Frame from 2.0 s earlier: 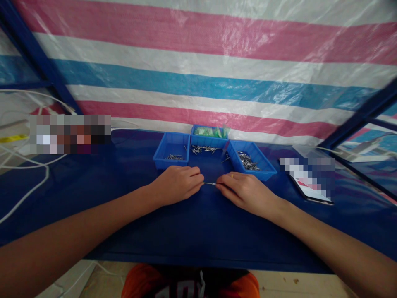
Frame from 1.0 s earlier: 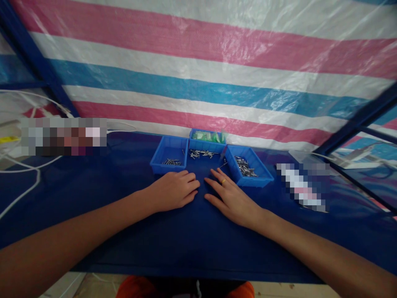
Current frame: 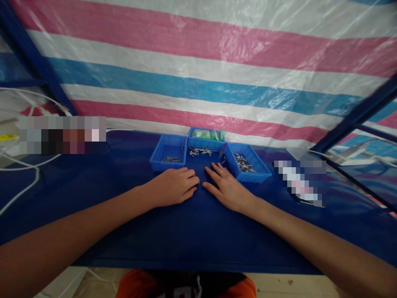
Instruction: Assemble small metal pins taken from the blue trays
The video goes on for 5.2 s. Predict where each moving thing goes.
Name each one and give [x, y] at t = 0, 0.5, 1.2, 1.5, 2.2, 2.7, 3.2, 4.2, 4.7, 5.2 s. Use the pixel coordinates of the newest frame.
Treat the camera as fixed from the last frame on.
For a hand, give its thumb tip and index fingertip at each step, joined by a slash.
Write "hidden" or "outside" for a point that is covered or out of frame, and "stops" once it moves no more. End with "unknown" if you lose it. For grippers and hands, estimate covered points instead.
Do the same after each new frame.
small metal pin: hidden [202, 182] [201, 189] [202, 188] [205, 187] [206, 186] [206, 187] [206, 186] [206, 188] [206, 203]
left hand: [195, 189]/[195, 187] [195, 189]/[194, 187] [197, 190]/[194, 188] [197, 188]/[193, 188] [199, 187]/[195, 187] [199, 188]/[194, 188] [201, 191]/[195, 189] [201, 189]/[196, 188] [203, 190]/[198, 188] [202, 202]/[208, 199]
right hand: [203, 185]/[204, 168] [212, 189]/[201, 186] [212, 200]/[200, 197] [213, 194]/[203, 188] [214, 192]/[210, 191] [214, 190]/[211, 191] [213, 190]/[212, 192] [213, 190]/[211, 189] [213, 192]/[210, 193] [212, 198]/[209, 200]

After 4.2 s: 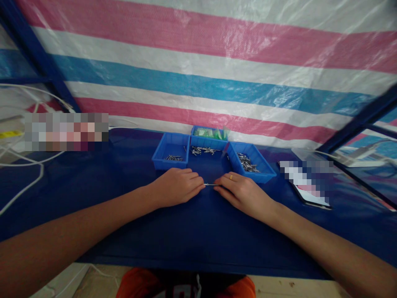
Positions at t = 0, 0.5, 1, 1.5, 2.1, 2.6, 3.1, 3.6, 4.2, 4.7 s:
small metal pin: [209, 185] [209, 187] [209, 202] [210, 198] [208, 192] stops
left hand: [203, 188]/[198, 187] [205, 189]/[200, 187] [205, 201]/[211, 198] [205, 201]/[198, 198] [204, 195]/[197, 193] [204, 192]/[200, 191] [203, 191]/[198, 190] stops
right hand: [216, 189]/[213, 188] [215, 191]/[213, 192] [215, 197]/[212, 199] [213, 204]/[209, 197] [214, 196]/[212, 194] [215, 194]/[214, 194] [215, 193]/[214, 190] [215, 192]/[215, 192] [216, 192]/[216, 192] [216, 193]/[211, 191]

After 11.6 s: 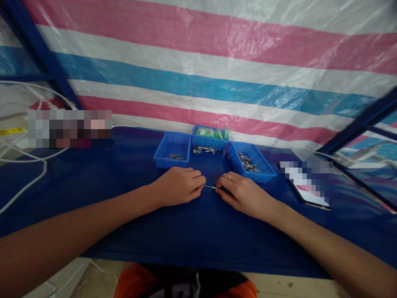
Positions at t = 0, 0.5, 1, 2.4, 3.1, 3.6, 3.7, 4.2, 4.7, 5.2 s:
small metal pin: [211, 187] [210, 188] [211, 187] [211, 196] [211, 184] [209, 183] [209, 184] hidden hidden hidden
left hand: [202, 187]/[199, 187] [202, 189]/[199, 189] [203, 187]/[200, 187] [205, 195]/[207, 197] [204, 188]/[205, 190] [202, 183]/[204, 185] [202, 182]/[204, 184] [202, 186]/[204, 183] [201, 187]/[200, 186] [200, 191]/[197, 189]
right hand: [218, 190]/[218, 192] [218, 191]/[218, 191] [217, 191]/[217, 190] [216, 201]/[212, 198] [220, 193]/[212, 186] [220, 190]/[212, 192] [220, 193]/[210, 194] [230, 170]/[239, 139] [213, 192]/[209, 175] [203, 171]/[203, 159]

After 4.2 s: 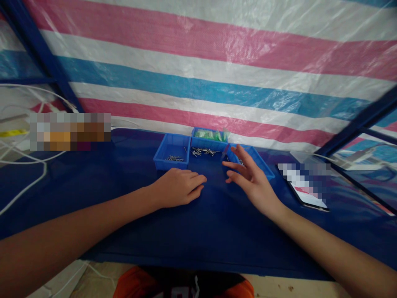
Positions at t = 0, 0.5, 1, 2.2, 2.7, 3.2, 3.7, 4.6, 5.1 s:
left hand: [202, 187]/[203, 185] [200, 188]/[199, 188] [199, 193]/[196, 190] [198, 193]/[195, 192] [201, 191]/[195, 191] [202, 187]/[194, 188] [198, 187]/[194, 189] [201, 186]/[201, 188] [205, 190]/[207, 190]
right hand: [229, 172]/[237, 142] [212, 193]/[208, 176] [202, 173]/[202, 161] [211, 162]/[206, 163] [208, 192]/[205, 196] [209, 191]/[211, 192] [210, 192]/[215, 197] [212, 191]/[216, 193] [208, 191]/[212, 195]

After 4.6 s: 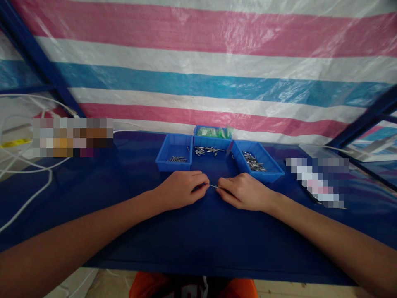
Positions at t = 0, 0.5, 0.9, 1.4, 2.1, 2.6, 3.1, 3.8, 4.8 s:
left hand: [207, 187]/[206, 189] [211, 191]/[213, 190] [207, 191]/[208, 190] [210, 189]/[208, 188] [208, 192]/[206, 194] [211, 188]/[212, 188] [209, 189]/[204, 191] [209, 189]/[204, 190] [213, 190]/[214, 186]

